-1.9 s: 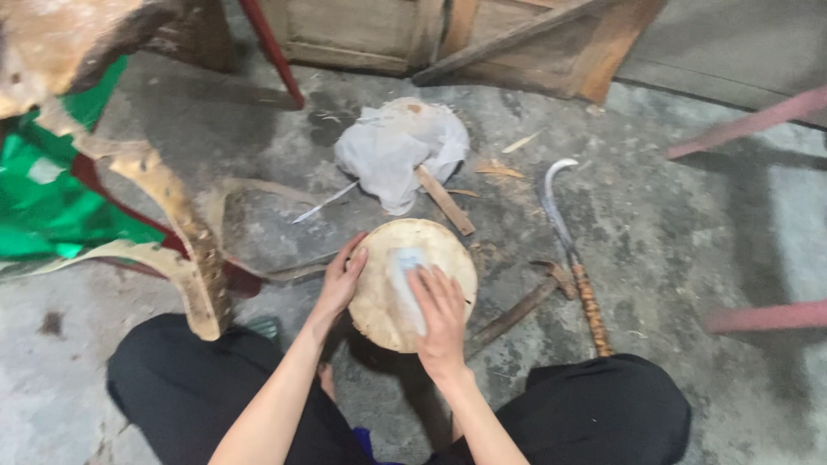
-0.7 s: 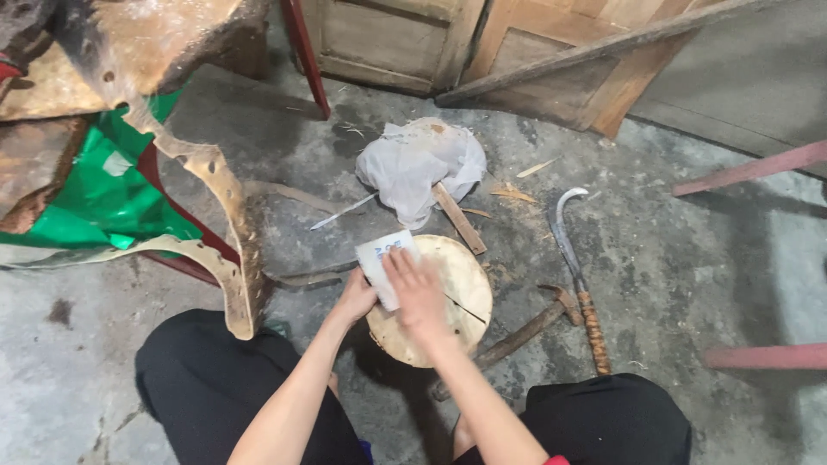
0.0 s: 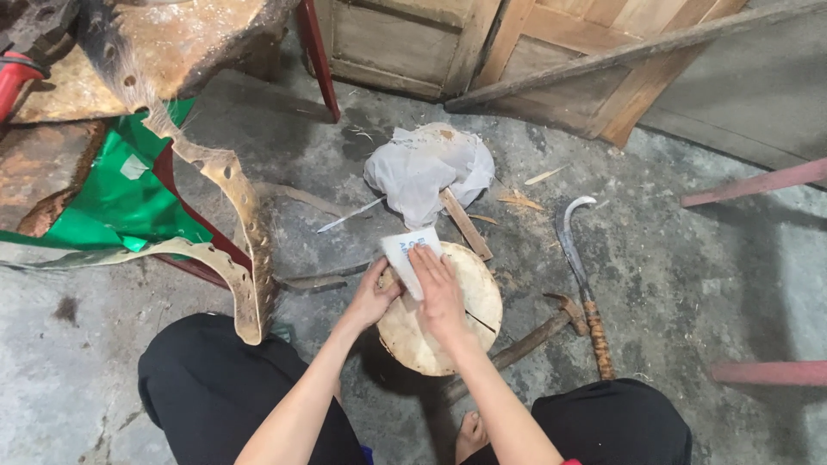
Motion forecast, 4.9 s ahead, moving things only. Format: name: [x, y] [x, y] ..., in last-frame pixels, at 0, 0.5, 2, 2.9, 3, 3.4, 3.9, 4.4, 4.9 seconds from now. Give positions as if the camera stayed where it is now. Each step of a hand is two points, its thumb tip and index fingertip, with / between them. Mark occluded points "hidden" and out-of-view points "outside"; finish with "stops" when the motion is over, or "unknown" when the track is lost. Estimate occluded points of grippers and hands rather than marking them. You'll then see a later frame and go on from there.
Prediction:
folded sandpaper with blue print: [412, 258] [463, 244] [443, 254] [435, 257] [454, 249] [461, 261] [497, 270] [521, 251] [513, 240]
left hand: [403, 284]/[398, 255] [409, 273]/[405, 247] [413, 276]/[413, 253] [411, 281]/[411, 258] [413, 277]/[413, 252] [415, 272]/[413, 247] [414, 272]/[413, 248] [429, 412]/[446, 358] outside/[204, 430]
right hand: [424, 300]/[411, 253] [450, 276]/[454, 230] [435, 302]/[436, 247] [430, 296]/[428, 251] [438, 295]/[437, 250] [453, 298]/[455, 250] [463, 311]/[460, 258] [502, 291]/[504, 243] [507, 278]/[506, 242]

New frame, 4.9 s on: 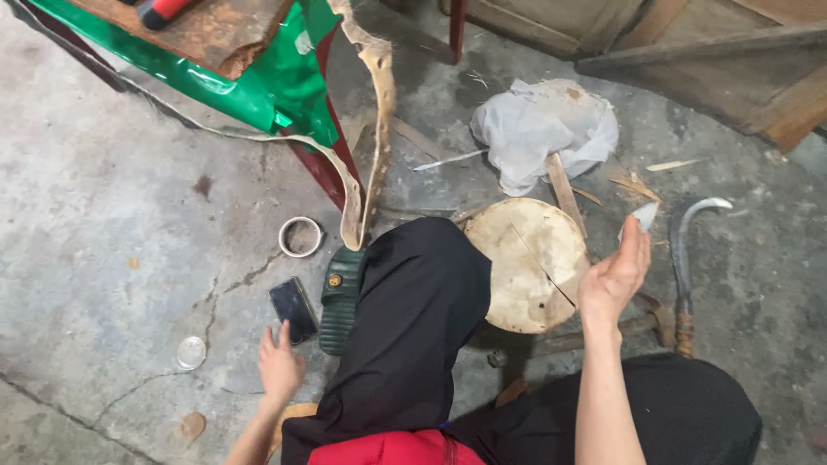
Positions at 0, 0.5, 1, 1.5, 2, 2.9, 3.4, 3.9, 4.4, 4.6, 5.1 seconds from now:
folded sandpaper with blue print: [642, 220] [638, 216] [638, 213] [617, 219] [618, 234] [581, 226] [578, 226] [575, 231] [575, 230] [584, 227] [573, 225]
left hand: [299, 357]/[286, 320] [303, 366]/[302, 326] [329, 373]/[329, 360] [262, 298]/[241, 301] [491, 215]/[464, 192] [495, 233]/[469, 200] [502, 231]/[475, 207] [500, 234]/[478, 209] [481, 239]/[459, 214] stops
right hand: [619, 259]/[633, 220] [621, 253]/[631, 221] [616, 254]/[622, 216] [609, 255]/[623, 223] [598, 278]/[600, 244] [547, 261]/[562, 219] [542, 270]/[558, 215] [554, 265]/[554, 217] [549, 263]/[555, 215] [550, 263]/[558, 215] [544, 261]/[546, 212]

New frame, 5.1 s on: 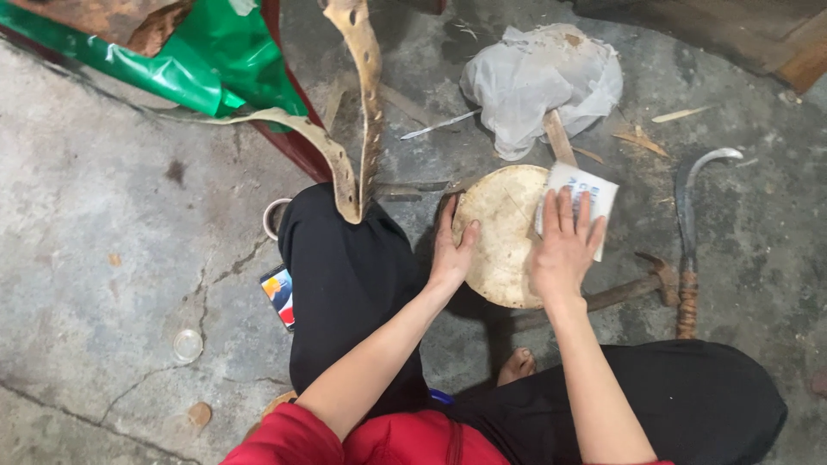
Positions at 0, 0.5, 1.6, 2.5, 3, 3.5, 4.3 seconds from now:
folded sandpaper with blue print: [578, 207] [586, 211] [551, 190] [556, 190] [529, 187] [524, 189] [550, 191]
right hand: [547, 246]/[549, 194] [546, 245]/[564, 195] [522, 220]/[523, 183] [532, 233]/[526, 183] [543, 223]/[529, 184] [509, 228]/[496, 188] [528, 229]/[527, 185]

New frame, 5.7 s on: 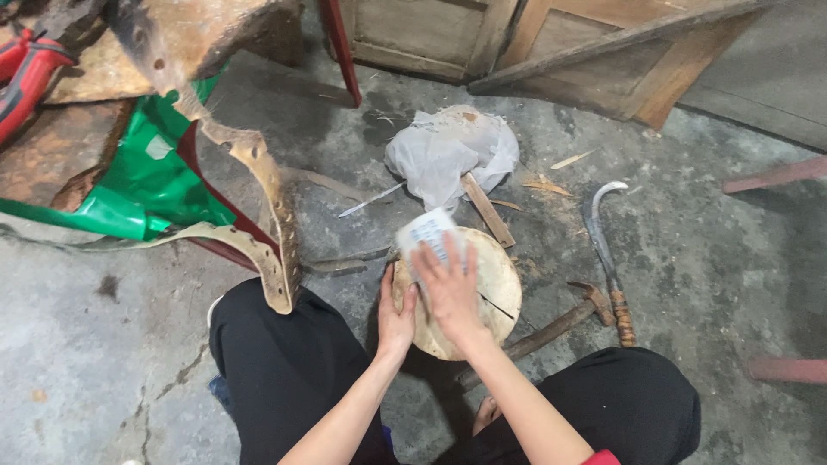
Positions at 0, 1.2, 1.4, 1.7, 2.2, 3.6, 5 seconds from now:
folded sandpaper with blue print: [429, 242] [548, 236] [536, 270] [505, 261] [497, 260] [564, 283] [547, 325]
left hand: [413, 286]/[390, 265] [415, 286]/[387, 267] [426, 286]/[392, 268] [428, 283]/[397, 267] [426, 283]/[395, 267] [431, 283]/[400, 269] [420, 287]/[391, 267]
right hand: [413, 296]/[412, 254] [536, 279]/[532, 238] [521, 294]/[546, 259] [483, 299]/[482, 255] [476, 303]/[467, 253] [544, 309]/[544, 272] [530, 363]/[522, 316]

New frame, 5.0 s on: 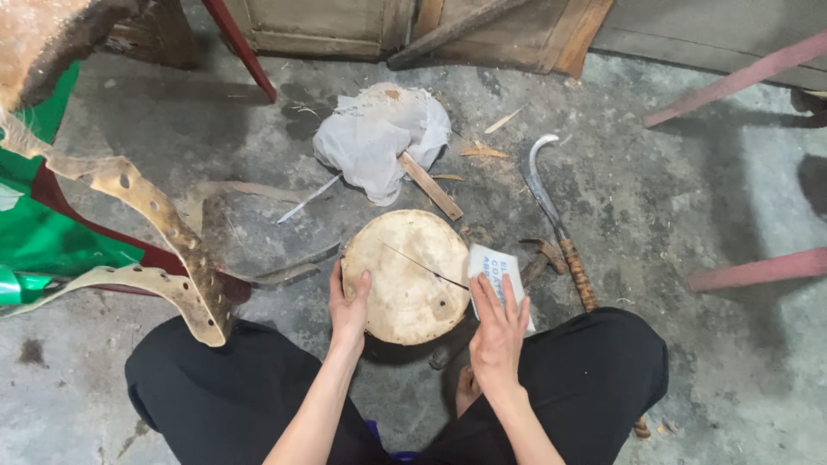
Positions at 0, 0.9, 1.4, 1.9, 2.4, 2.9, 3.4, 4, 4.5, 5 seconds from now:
folded sandpaper with blue print: [498, 284] [422, 281] [432, 272] [388, 289] [380, 282] [414, 264] [451, 261] [400, 234] [384, 248] [516, 279]
left hand: [367, 273]/[338, 260] [357, 271]/[338, 261] [347, 273]/[338, 264] [324, 277]/[338, 262] [331, 283]/[336, 267] [329, 280]/[337, 266] [358, 276]/[340, 265] [353, 278]/[336, 259] [351, 280]/[334, 260] [333, 246]/[327, 242]
right hand: [488, 323]/[473, 280] [397, 365]/[391, 287] [427, 326]/[406, 277] [389, 343]/[358, 303] [369, 368]/[351, 299] [394, 314]/[390, 278] [434, 304]/[419, 268] [387, 286]/[366, 254] [363, 311]/[357, 270] [522, 283]/[535, 257]

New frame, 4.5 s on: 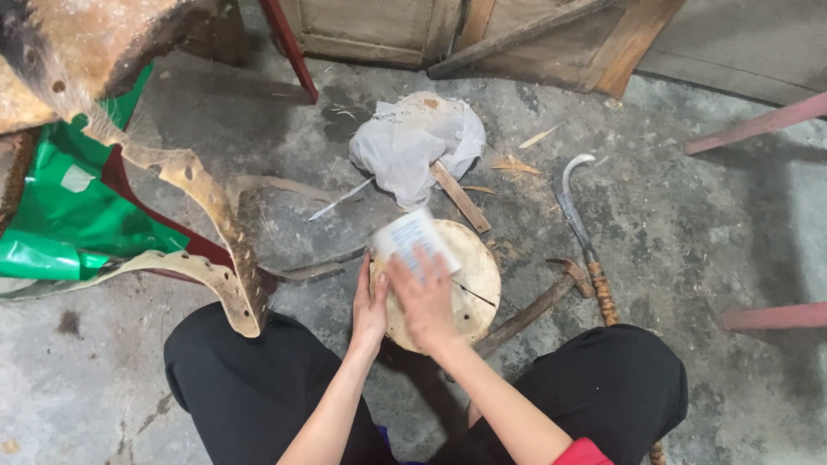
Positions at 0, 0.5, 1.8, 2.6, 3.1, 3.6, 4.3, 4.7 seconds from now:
folded sandpaper with blue print: [415, 245] [543, 289] [502, 289] stops
claw hammer with wooden handle: [525, 318] [525, 318] [540, 326] [546, 333] [617, 313] [457, 318] [442, 311] [443, 308]
left hand: [383, 272]/[367, 252] [369, 238]/[361, 234] [451, 245]/[445, 247] [441, 248]/[443, 229] [423, 237]/[421, 236] [420, 232]/[417, 238] stops
right hand: [391, 304]/[388, 264] [550, 292]/[566, 268] [526, 322]/[540, 341] [547, 313]/[564, 330] [586, 317]/[583, 306] [455, 325]/[446, 338] [444, 327]/[445, 341] [446, 327]/[446, 330]

